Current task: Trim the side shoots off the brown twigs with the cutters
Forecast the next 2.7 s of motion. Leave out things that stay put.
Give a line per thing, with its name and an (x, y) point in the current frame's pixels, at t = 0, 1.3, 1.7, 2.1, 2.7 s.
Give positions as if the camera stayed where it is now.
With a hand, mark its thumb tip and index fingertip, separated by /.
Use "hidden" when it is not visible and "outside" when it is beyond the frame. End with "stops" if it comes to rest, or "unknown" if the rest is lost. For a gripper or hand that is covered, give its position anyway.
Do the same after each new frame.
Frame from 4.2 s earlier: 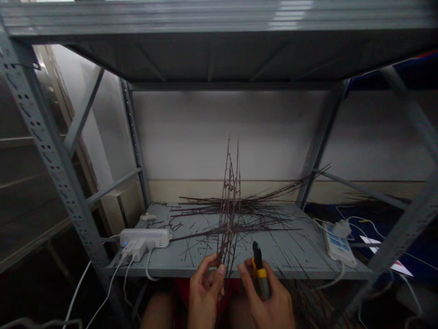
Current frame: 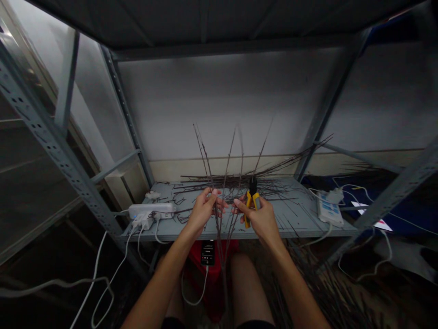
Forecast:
bunch of brown twigs: (222, 215) (213, 186) (202, 174) stops
yellow-handled cutters: (253, 198) (263, 183) (304, 168) (278, 184) (280, 180)
left hand: (219, 189)/(221, 194) (241, 209)/(241, 211) (218, 205)/(222, 207) (214, 204)/(218, 206) (211, 209)/(216, 212)
right hand: (235, 198)/(242, 200) (250, 181)/(249, 184) (284, 166)/(283, 169) (263, 187)/(263, 184) (266, 182)/(267, 178)

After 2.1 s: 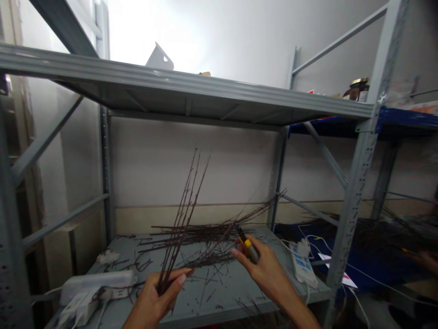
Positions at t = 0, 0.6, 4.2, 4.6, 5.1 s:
bunch of brown twigs: (177, 232) (176, 233) (186, 236) (200, 226) (192, 227)
yellow-handled cutters: (248, 245) (249, 240) hidden (254, 228) (267, 218)
left hand: (185, 275)/(190, 275) (181, 283)/(186, 284) (204, 246)/(205, 249) (208, 253)/(209, 254) (200, 256)/(200, 257)

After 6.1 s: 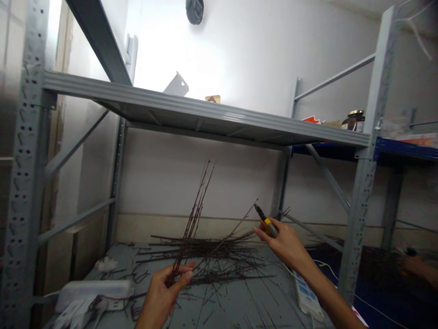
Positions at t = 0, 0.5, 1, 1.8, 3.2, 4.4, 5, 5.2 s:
bunch of brown twigs: (188, 238) (185, 241) (168, 266) (186, 308) outside (180, 328) outside outside
yellow-handled cutters: (268, 222) (257, 218) (200, 297) outside outside outside outside outside
left hand: (192, 272)/(193, 273) (189, 273)/(190, 274) (178, 244)/(181, 245) (193, 312)/(192, 302) outside (177, 292)/(173, 303) (189, 325)/(187, 324) outside
right hand: (255, 227)/(261, 232) (248, 221)/(255, 227) (188, 297)/(189, 299) outside outside outside outside outside

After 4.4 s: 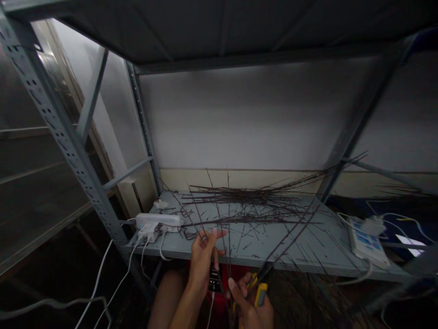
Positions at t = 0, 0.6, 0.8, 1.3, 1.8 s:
yellow-handled cutters: (260, 286) (264, 290) (266, 291) (263, 287) (259, 275)
left hand: (217, 231)/(216, 238) (232, 256)/(230, 254) (232, 267)/(230, 260) (234, 269)/(232, 260) (234, 263)/(232, 259)
right hand: (231, 283)/(241, 288) (233, 284)/(247, 289) (233, 286)/(247, 289) (235, 285)/(242, 276) (236, 278)/(248, 266)

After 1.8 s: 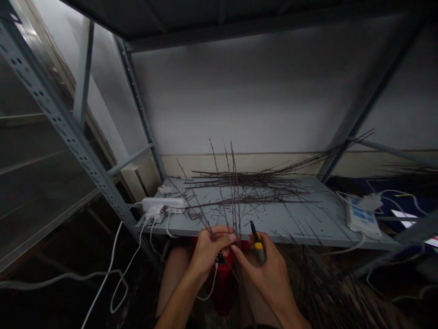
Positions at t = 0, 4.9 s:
bunch of brown twigs: (227, 228) (212, 205)
yellow-handled cutters: (258, 245) (294, 147)
left hand: (235, 235)/(234, 232) (223, 227)/(221, 223)
right hand: (238, 247)/(249, 238) (284, 153)/(294, 158)

